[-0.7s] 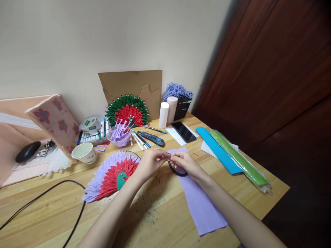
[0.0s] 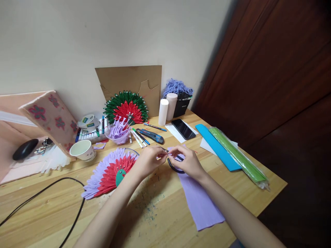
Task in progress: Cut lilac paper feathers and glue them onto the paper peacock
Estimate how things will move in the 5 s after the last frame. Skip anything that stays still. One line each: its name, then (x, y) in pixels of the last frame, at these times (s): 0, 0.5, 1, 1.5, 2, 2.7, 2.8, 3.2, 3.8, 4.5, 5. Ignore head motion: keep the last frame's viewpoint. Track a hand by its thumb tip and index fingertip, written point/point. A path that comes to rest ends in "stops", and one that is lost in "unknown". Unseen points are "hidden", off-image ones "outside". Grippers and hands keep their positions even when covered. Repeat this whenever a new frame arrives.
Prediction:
left hand: (167, 156)/(169, 157) (167, 159)/(168, 160) (166, 153)/(166, 150) (165, 154)/(166, 155) (163, 152)/(163, 154) (167, 151)/(166, 148) (167, 151)/(166, 148) (168, 152)/(166, 149) (165, 148)/(165, 154) (166, 148)/(166, 154) (163, 146)/(162, 154)
right hand: (170, 156)/(169, 154) (171, 157)/(172, 161) (173, 155)/(175, 157) (174, 155)/(175, 156) (170, 153)/(170, 152) (168, 155)/(169, 153) (168, 155)/(169, 152) (170, 153)/(171, 150) (171, 153)/(170, 152) stops

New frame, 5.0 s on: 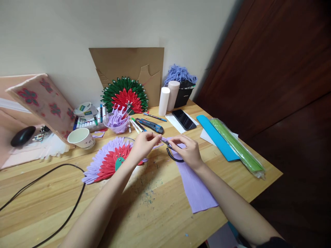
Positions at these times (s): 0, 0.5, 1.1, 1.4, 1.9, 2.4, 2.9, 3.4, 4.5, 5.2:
small lilac paper feather: (164, 141) (166, 142) (90, 185) outside outside outside outside outside outside outside
left hand: (162, 135)/(161, 143) (167, 140)/(165, 145) (84, 185)/(92, 188) outside outside outside outside outside outside outside
right hand: (171, 142)/(169, 142) (170, 144)/(169, 144) (141, 165)/(141, 162) (43, 206)/(47, 201) outside outside outside outside outside outside

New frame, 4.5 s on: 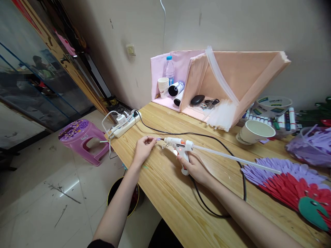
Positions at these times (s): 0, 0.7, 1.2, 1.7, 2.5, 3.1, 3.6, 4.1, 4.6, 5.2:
white hot glue gun: (180, 146) (181, 145) (177, 125) (180, 126) stops
small lilac paper feather: (158, 139) (158, 139) (170, 144) (205, 160) (291, 199) stops
left hand: (158, 139)/(156, 140) (157, 139)/(156, 140) (168, 143)/(168, 145) unknown
right hand: (178, 155)/(179, 161) (179, 153)/(179, 159) (174, 129)/(174, 131) (258, 176)/(257, 172) (302, 212)/(308, 210) (302, 212)/(304, 210) (302, 211)/(303, 211) (302, 211)/(304, 213) (302, 212)/(302, 212) (305, 211)/(304, 211)

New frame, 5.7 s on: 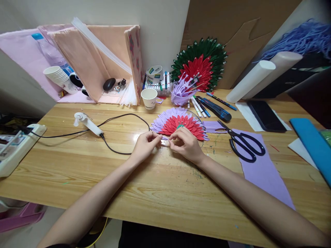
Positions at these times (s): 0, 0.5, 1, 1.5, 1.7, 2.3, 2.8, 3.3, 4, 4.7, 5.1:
left hand: (163, 136)/(160, 142) (161, 133)/(158, 140) (160, 133)/(158, 140) (152, 127)/(150, 134) (149, 125)/(148, 132) (148, 124)/(147, 132) (156, 142)/(155, 142) (168, 140)/(169, 142) (167, 139)/(168, 141) (168, 143)/(168, 145) (167, 143)/(168, 145)

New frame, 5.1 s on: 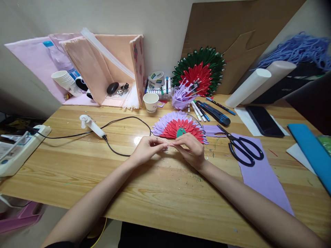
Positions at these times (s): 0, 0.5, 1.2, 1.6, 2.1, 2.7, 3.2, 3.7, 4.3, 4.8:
small lilac paper feather: (169, 145) (167, 149) (163, 148) (167, 149) (166, 148) (160, 148) (176, 128) (201, 105) (189, 116) (118, 143)
left hand: (168, 145)/(169, 147) (169, 149)/(168, 151) (163, 144)/(163, 145) (168, 148)/(168, 150) (166, 147)/(166, 149) (160, 135)/(159, 140) (153, 85)/(152, 87) (183, 90)/(189, 88) (190, 112)/(182, 119) (114, 143)/(115, 142)
right hand: (174, 145)/(172, 146) (173, 151)/(167, 151) (174, 147)/(169, 148) (172, 150)/(168, 149) (172, 149)/(167, 149) (164, 147)/(163, 146) (179, 129)/(177, 130) (205, 105)/(201, 106) (197, 119)/(194, 117) (145, 133)/(144, 134)

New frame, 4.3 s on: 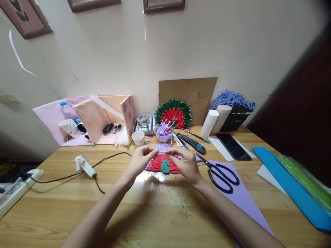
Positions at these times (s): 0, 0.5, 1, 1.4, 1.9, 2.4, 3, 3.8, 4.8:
white hot glue gun: (85, 165) (85, 165) (82, 169) (85, 173) (86, 186) (84, 187) (81, 188) (78, 161) (82, 164)
small lilac paper feather: (162, 152) (107, 181) (71, 195) (68, 192) (71, 192) (71, 192) (70, 192) (56, 197) (160, 163)
left hand: (161, 150)/(159, 155) (103, 181)/(105, 181) (66, 199)/(68, 197) (64, 195)/(66, 192) (67, 195)/(67, 190) (67, 195)/(67, 192) (66, 195)/(67, 191) (53, 201)/(55, 196) (159, 162)/(163, 159)
right hand: (168, 155)/(165, 153) (132, 170)/(131, 170) (83, 176)/(86, 173) (89, 183)/(90, 184) (91, 196)/(91, 196) (91, 196)/(91, 197) (90, 198)/(89, 198) (82, 168)/(83, 169) (164, 162)/(162, 162)

